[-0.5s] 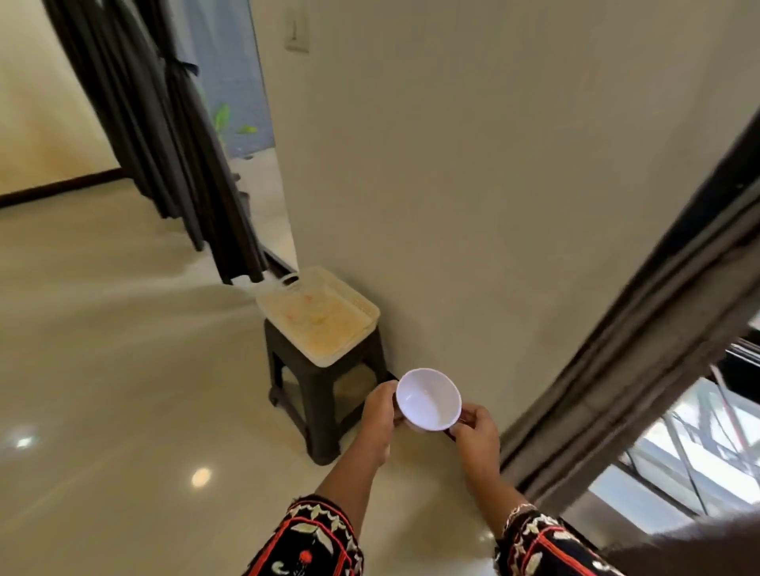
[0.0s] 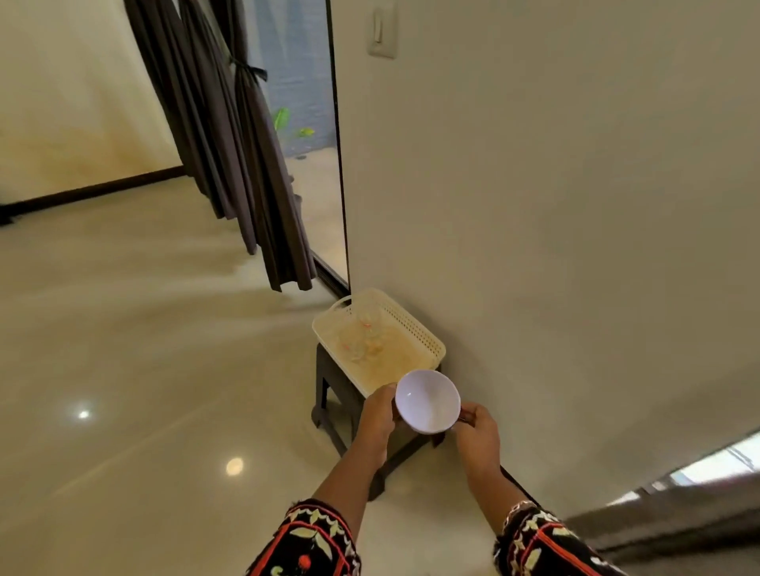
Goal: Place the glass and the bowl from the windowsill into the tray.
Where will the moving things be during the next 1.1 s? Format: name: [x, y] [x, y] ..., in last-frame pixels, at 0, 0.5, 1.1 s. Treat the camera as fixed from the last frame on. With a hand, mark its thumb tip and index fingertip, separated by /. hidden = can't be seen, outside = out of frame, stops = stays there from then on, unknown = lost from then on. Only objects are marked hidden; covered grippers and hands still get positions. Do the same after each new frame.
small white bowl: [427, 401] [399, 327] [390, 333]
left hand: [399, 390]/[407, 388] [375, 321]/[377, 323] [374, 332]/[376, 330]
right hand: [454, 427]/[455, 407] [419, 339]/[419, 329] [409, 344]/[406, 338]

